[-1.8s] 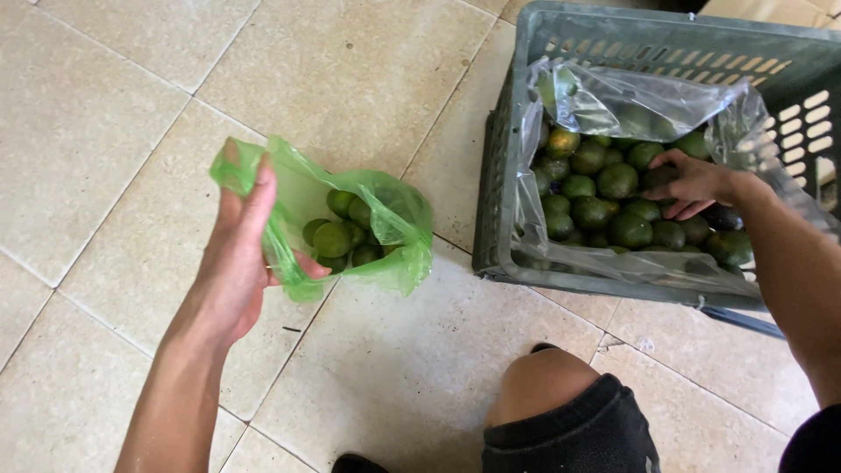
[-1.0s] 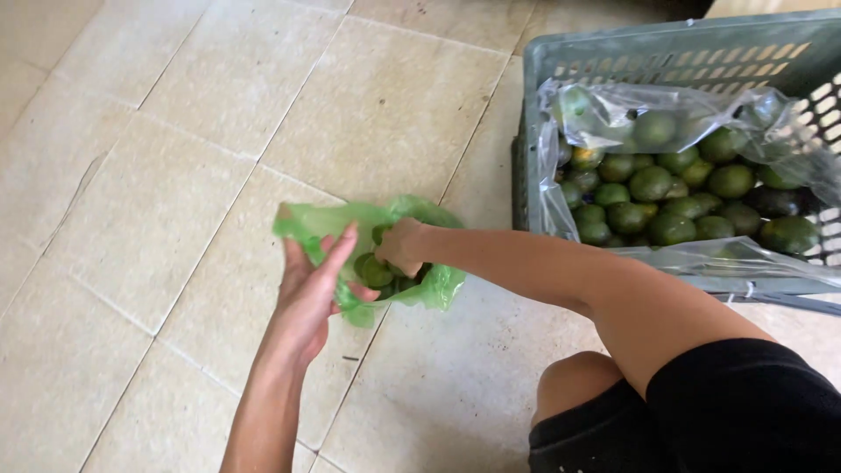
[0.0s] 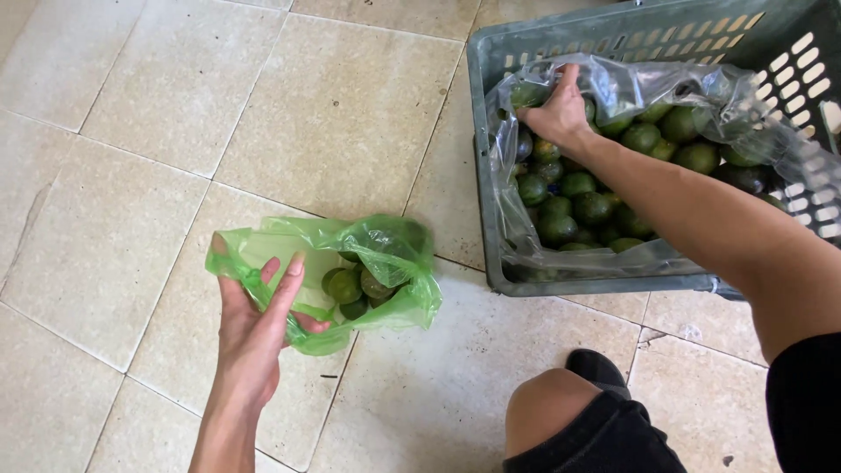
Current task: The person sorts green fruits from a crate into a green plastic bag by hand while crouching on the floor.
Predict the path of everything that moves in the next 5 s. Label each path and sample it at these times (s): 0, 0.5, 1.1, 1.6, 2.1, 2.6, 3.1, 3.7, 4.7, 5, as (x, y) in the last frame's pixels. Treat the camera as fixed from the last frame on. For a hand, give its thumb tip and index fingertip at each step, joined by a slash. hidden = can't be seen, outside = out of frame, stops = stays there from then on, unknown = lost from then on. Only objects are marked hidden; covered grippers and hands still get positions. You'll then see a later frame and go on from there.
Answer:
green plastic bag: (339, 276) (335, 277) (332, 280) (333, 280) (329, 285) (322, 299) (318, 303) (304, 297) (329, 301) (319, 304)
clear plastic liner: (618, 87) (605, 101) stops
bunch of three green fruits: (528, 102) (547, 134) (537, 152) (527, 153) (560, 160) (436, 204) (320, 259) (332, 268) (324, 301) (324, 301)
round green fruit: hidden hidden hidden hidden hidden hidden hidden hidden (591, 209) (554, 135)
left hand: (297, 264)/(215, 234) (295, 267)/(219, 232) (292, 262)/(218, 233) (288, 257)/(215, 239) (284, 262)/(217, 245) (271, 273)/(210, 244) (271, 273)/(218, 255) (242, 278)/(193, 254) (271, 285)/(212, 255) (261, 288)/(209, 264)
right hand: (516, 110)/(560, 67) (537, 117)/(538, 112) (532, 177)/(534, 128) (501, 161)/(538, 132) (557, 122)/(546, 134) (427, 132)/(393, 205) (297, 238)/(296, 247) (325, 296)/(325, 249) (598, 230)/(577, 197) (551, 155)/(548, 107)

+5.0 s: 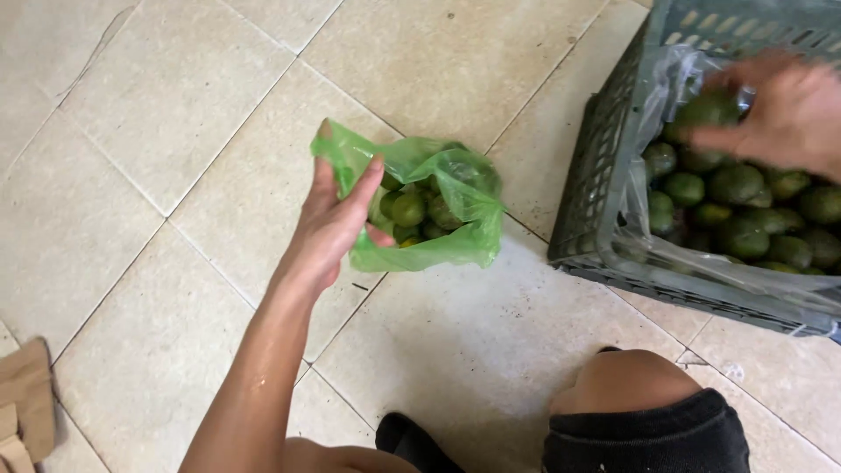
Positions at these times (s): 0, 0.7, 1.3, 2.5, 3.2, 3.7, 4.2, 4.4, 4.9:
green plastic bag: (418, 204) (414, 197) (436, 191) (435, 194) (427, 197) (415, 200) (413, 207) (415, 214) (399, 200)
clear plastic liner: (690, 79) (690, 79) (795, 99) (772, 89) stops
round green fruit: (707, 118) (390, 186) hidden hidden hidden hidden hidden hidden hidden
bunch of three green fruits: hidden hidden (706, 99) (696, 101) (707, 162) (702, 162) (737, 118) (502, 171) (385, 195)
left hand: (377, 164)/(320, 125) (365, 128)/(312, 108) (376, 133)/(311, 120) (384, 130)/(328, 124) (373, 130)/(322, 127) (374, 148)/(322, 132) (383, 154)/(335, 137) (382, 148)/(346, 134) (308, 123)/(315, 109)
right hand: (692, 139)/(710, 86) (416, 189)/(412, 186) (703, 119)/(720, 89) (663, 129)/(697, 81) (661, 151)/(655, 151) (680, 142)/(686, 143) (838, 61)/(733, 96) (517, 133)/(502, 141) (395, 220)/(396, 172)

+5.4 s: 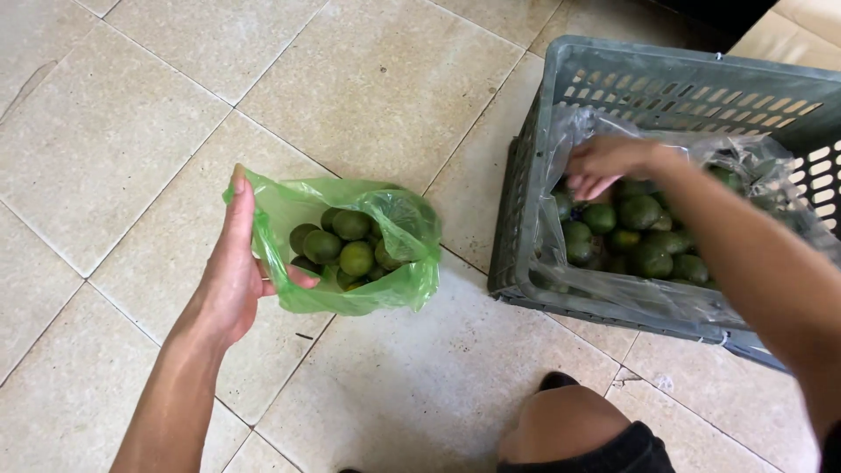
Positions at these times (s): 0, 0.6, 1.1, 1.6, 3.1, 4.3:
dark green fruit: hidden (595, 178) (303, 257) (313, 238) (313, 238) hidden
pair of green fruits: hidden hidden hidden hidden (599, 228) (319, 227)
left hand: (241, 186)/(295, 195) (257, 183)/(245, 178) (264, 193)/(236, 188) (278, 192)/(235, 183) (289, 192)/(241, 183) (223, 180)/(223, 179)
right hand: (569, 169)/(563, 169) (597, 206)/(597, 166) (312, 284)/(312, 262) (592, 194)/(588, 191) (579, 203)/(574, 213) (349, 229)/(347, 225)

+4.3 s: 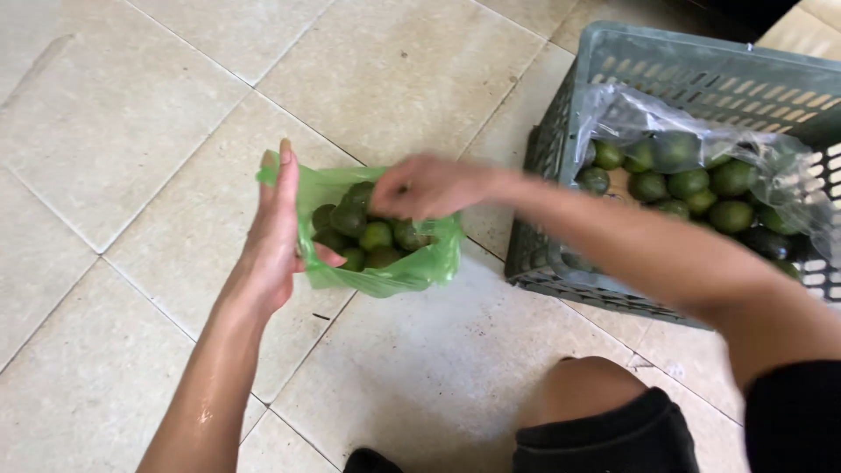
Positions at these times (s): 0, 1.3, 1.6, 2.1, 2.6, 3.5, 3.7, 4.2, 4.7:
green plastic bag: (372, 227) (359, 245) (367, 237) (375, 227) (380, 223) (382, 225) (374, 231) (374, 226) (385, 221)
clear plastic liner: (683, 138) (683, 138) (683, 138) (683, 138) (691, 121) (675, 141) stops
round green fruit: hidden (349, 249) (347, 221) (347, 221) (347, 221) (347, 221) (347, 221) hidden hidden
pair of green fruits: hidden hidden hidden (668, 157) (665, 155) (668, 172) (642, 161) (360, 213) (353, 213)
left hand: (280, 155)/(264, 158) (296, 189)/(279, 173) (310, 195)/(284, 172) (323, 192)/(279, 166) (329, 184)/(282, 158) (341, 186)/(285, 161) (335, 185)/(279, 163) (318, 151)/(298, 138) (340, 158)/(286, 147)
right hand: (385, 213)/(379, 209) (350, 282)/(353, 255) (381, 209)/(382, 195) (610, 180)/(613, 147) (641, 175)/(684, 136) (645, 171)/(677, 140) (623, 145)/(620, 136) (325, 249)/(320, 225) (591, 176)/(582, 174)

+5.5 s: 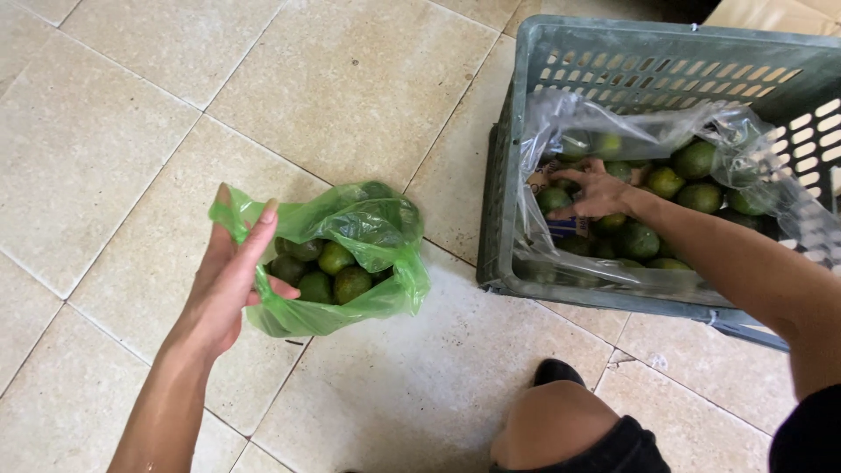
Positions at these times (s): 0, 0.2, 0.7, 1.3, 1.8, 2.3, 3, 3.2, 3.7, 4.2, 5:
green plastic bag: (331, 260) (327, 262) (304, 281) (305, 279) (326, 265) (325, 258) (330, 267) (312, 275) (311, 271) (329, 259) (302, 280)
pair of green fruits: (557, 194) (551, 196) (454, 207) (273, 262) hidden hidden hidden hidden hidden hidden hidden
pair of dark and yellowish green fruits: hidden hidden hidden hidden (531, 178) (530, 181) (582, 123) (376, 223) (290, 260) (290, 260) hidden
pair of green fruits: hidden hidden hidden hidden hidden hidden hidden hidden hidden (533, 186) (467, 189)
left hand: (271, 206)/(214, 194) (267, 213)/(208, 200) (240, 229)/(216, 207) (207, 221)/(208, 208) (214, 216)/(227, 234) (217, 215)/(231, 246) (236, 219)/(217, 214) (241, 216)/(222, 203) (227, 226)/(219, 207) (245, 210)/(224, 204) (228, 228)/(221, 206)
right hand: (553, 218)/(554, 177) (550, 227)/(543, 192) (474, 268)/(425, 191) (378, 254)/(391, 256) (508, 165)/(527, 151) (515, 159)/(556, 127) (596, 169)/(583, 61) (400, 271)/(358, 175) (353, 237)/(332, 210) (509, 170)/(518, 149) (458, 218)/(419, 143)

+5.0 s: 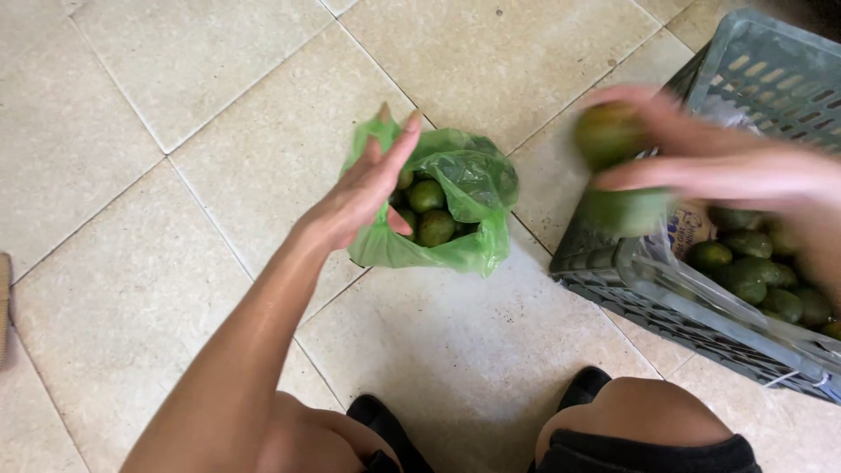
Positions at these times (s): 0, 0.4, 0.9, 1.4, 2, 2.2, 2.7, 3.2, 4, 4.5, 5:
green plastic bag: (436, 200) (400, 193) (434, 193) (447, 189) (456, 182) (455, 185) (448, 194) (439, 199) (453, 187) (462, 179) (441, 187)
pair of green fruits: (620, 168) (419, 192) (416, 181) stops
pair of green fruits: hidden hidden hidden hidden (749, 274) (759, 286) (746, 182) (444, 184) (502, 196) hidden hidden
pair of green fruits: hidden hidden hidden hidden hidden hidden hidden hidden (705, 256) (719, 247) (662, 155)
left hand: (410, 122)/(378, 105) (302, 75)/(317, 79) (355, 93)/(341, 100) (385, 118)/(364, 116) (391, 97)/(363, 113) (390, 100)/(361, 105) (388, 102)/(357, 99) (390, 104)/(360, 105) (388, 94)/(364, 123) (397, 89)/(364, 93) (382, 101)/(347, 97)
right hand: (613, 191)/(590, 105) (403, 196)/(402, 159) (491, 173)/(504, 118) (745, 216)/(716, 218) (759, 263)/(775, 233) (807, 258)/(813, 224) (705, 174)/(696, 128) (430, 185)/(437, 149) (695, 271)/(709, 239) (689, 258)/(731, 237) (648, 150)/(660, 109)

